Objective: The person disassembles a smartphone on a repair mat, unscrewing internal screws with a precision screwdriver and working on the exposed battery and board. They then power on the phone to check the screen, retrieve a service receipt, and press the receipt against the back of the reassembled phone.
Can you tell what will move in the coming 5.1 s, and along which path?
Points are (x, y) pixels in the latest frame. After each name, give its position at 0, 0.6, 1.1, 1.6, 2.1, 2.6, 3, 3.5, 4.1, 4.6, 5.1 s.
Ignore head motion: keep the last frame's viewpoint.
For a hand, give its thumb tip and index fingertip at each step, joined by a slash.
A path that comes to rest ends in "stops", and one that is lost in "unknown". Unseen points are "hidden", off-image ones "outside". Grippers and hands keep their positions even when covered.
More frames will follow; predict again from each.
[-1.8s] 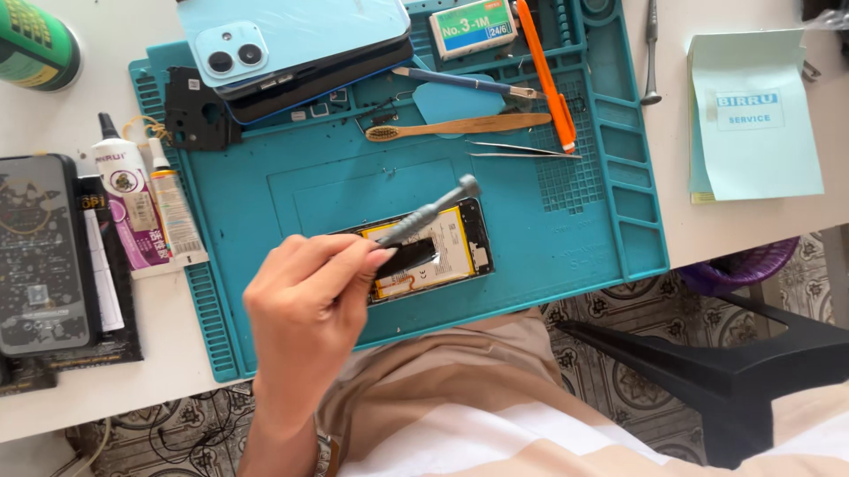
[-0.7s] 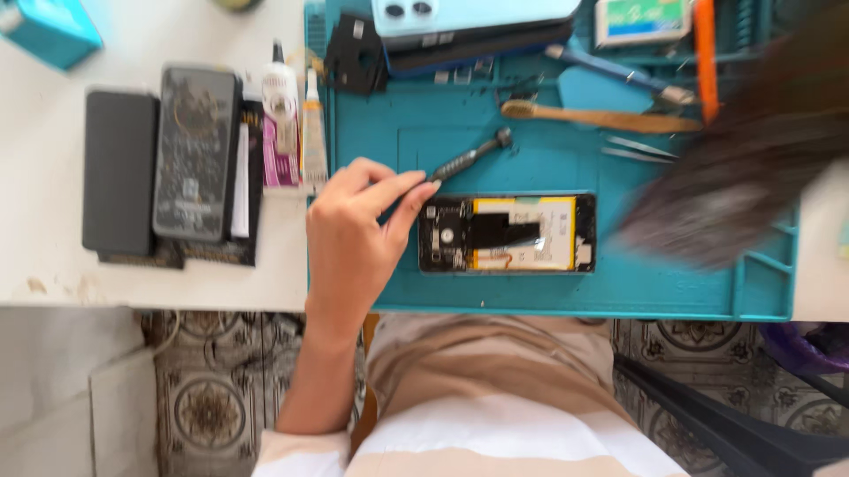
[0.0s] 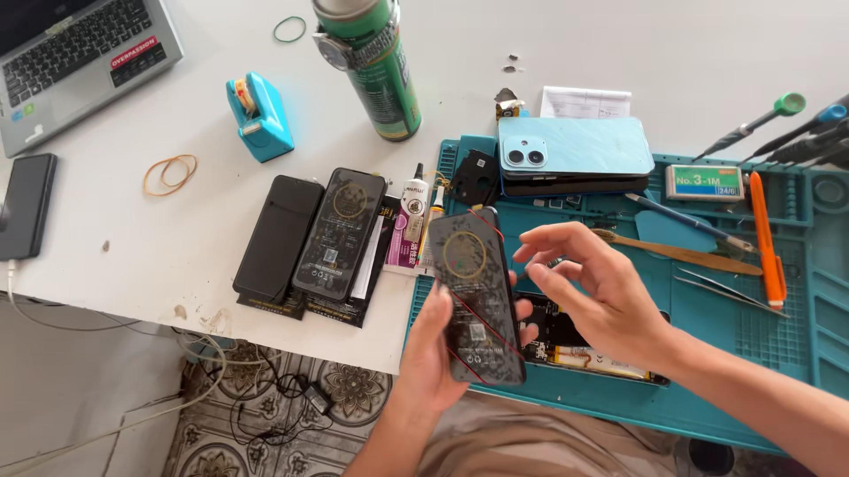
navy phone with red rubber band: (476, 299) (444, 298) (456, 299) (450, 301) (448, 301) (451, 302) (463, 306) (467, 303) (434, 286) (426, 282) (426, 277)
left hand: (439, 288)/(482, 263) (392, 278)/(455, 246) (400, 283)/(472, 261) (395, 285)/(459, 251) (394, 284)/(468, 268) (396, 293)/(473, 277) (411, 296)/(466, 278) (409, 290)/(483, 275) (372, 296)/(439, 245) (361, 289)/(429, 234) (364, 284)/(429, 234)
right hand: (538, 269)/(523, 242) (541, 260)/(525, 257) (522, 284)/(512, 274) (516, 297)/(502, 282) (510, 308)/(487, 286) (514, 306)/(495, 286) (516, 332)/(491, 298) (522, 315)/(502, 247) (504, 355)/(502, 265) (507, 408)/(485, 353) (510, 395)/(484, 336)

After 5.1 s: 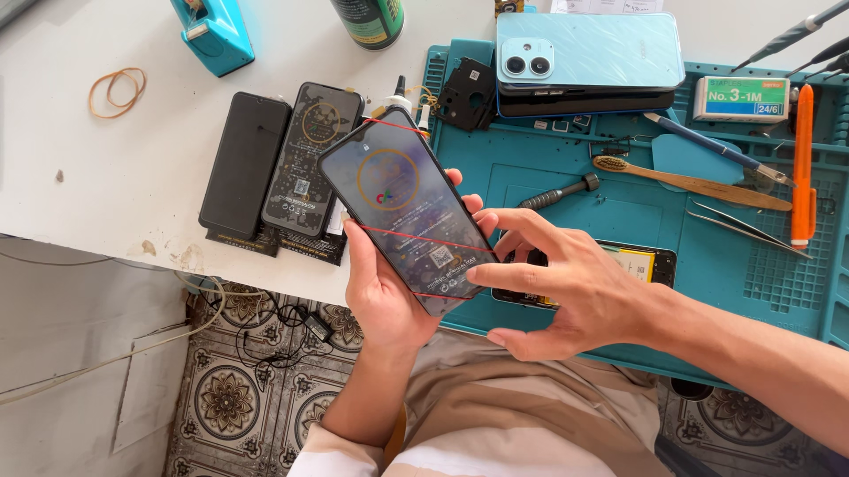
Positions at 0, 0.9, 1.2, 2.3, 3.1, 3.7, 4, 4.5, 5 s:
navy phone with red rubber band: (407, 212) (431, 233) (445, 234) (429, 236) (439, 241) (440, 240) (438, 238) (439, 240) (443, 252)
white paper service receipt: (606, 7) (606, 7) (606, 7) (606, 7) outside (573, 12) (573, 12) (588, 28) (571, 20)
stack of phones topped by a light blue phone: (589, 54) (589, 54) (589, 54) (589, 54) (589, 54) (576, 72) (578, 83) (564, 128) (564, 128)
left hand: (336, 220)/(411, 162) (359, 210)/(446, 179) (377, 215)/(440, 191) (372, 207)/(452, 177) (385, 215)/(459, 189) (387, 213)/(460, 185) (385, 213)/(456, 184) (384, 212)/(453, 184) (394, 222)/(459, 199)
right hand: (496, 336)/(469, 276) (498, 322)/(493, 226) (489, 333)/(466, 259) (558, 124)/(565, 89) (570, 13)/outside (581, 106)/(604, 1) (583, 141)/outside (589, 63)/outside (585, 39)/(596, 1)

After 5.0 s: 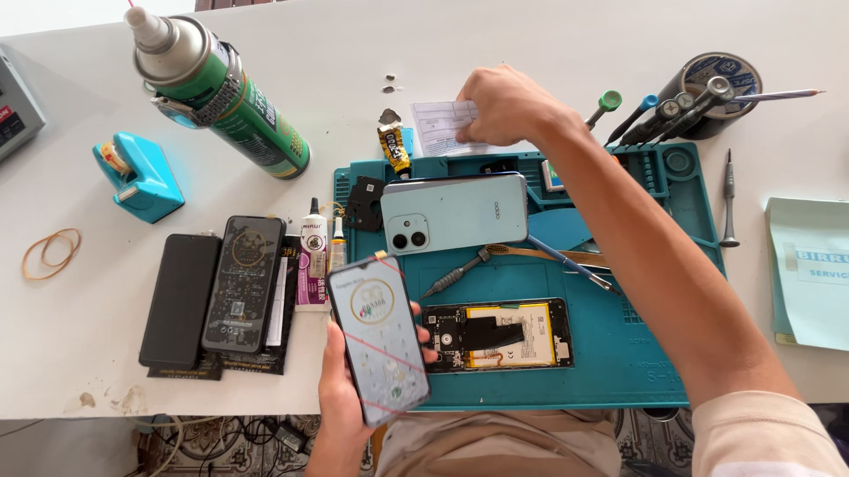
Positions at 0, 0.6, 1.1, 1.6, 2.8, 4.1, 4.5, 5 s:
navy phone with red rubber band: (378, 339) (388, 354) (385, 349) (386, 345) (359, 382) (355, 337) (359, 332) (359, 329)
white paper service receipt: (447, 129) (445, 134) (451, 132) (453, 123) (465, 107) (467, 94) stops
left hand: (326, 322)/(385, 288) (338, 332)/(392, 299) (335, 327)/(399, 300) (335, 322)/(398, 296) (332, 394)/(382, 331) (299, 326)/(394, 298) (300, 318)/(399, 296) (300, 314)/(397, 293)
right hand: (460, 141)/(462, 113) (470, 150)/(467, 123) (466, 143)/(466, 119) (463, 135)/(460, 110) (467, 127)/(470, 98) (471, 116)/(474, 83) (474, 110)/(479, 89) (466, 106)/(471, 80)

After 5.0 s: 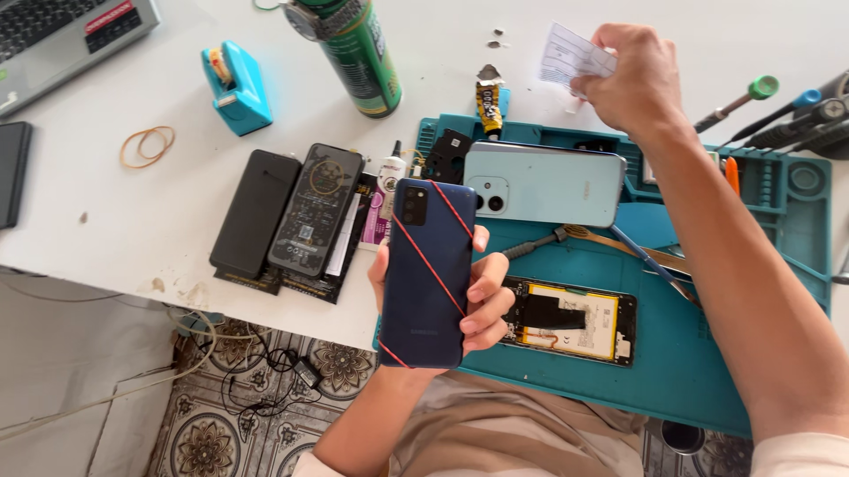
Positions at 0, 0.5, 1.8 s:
navy phone with red rubber band: (427, 274) (426, 264) (354, 260)
white paper service receipt: (576, 60) (544, 20) (368, 305)
left hand: (374, 246)/(472, 247) (377, 236)/(470, 222) (306, 287)/(358, 231)
right hand: (571, 77)/(584, 49) (534, 50)/(544, 18) (392, 303)/(372, 290)

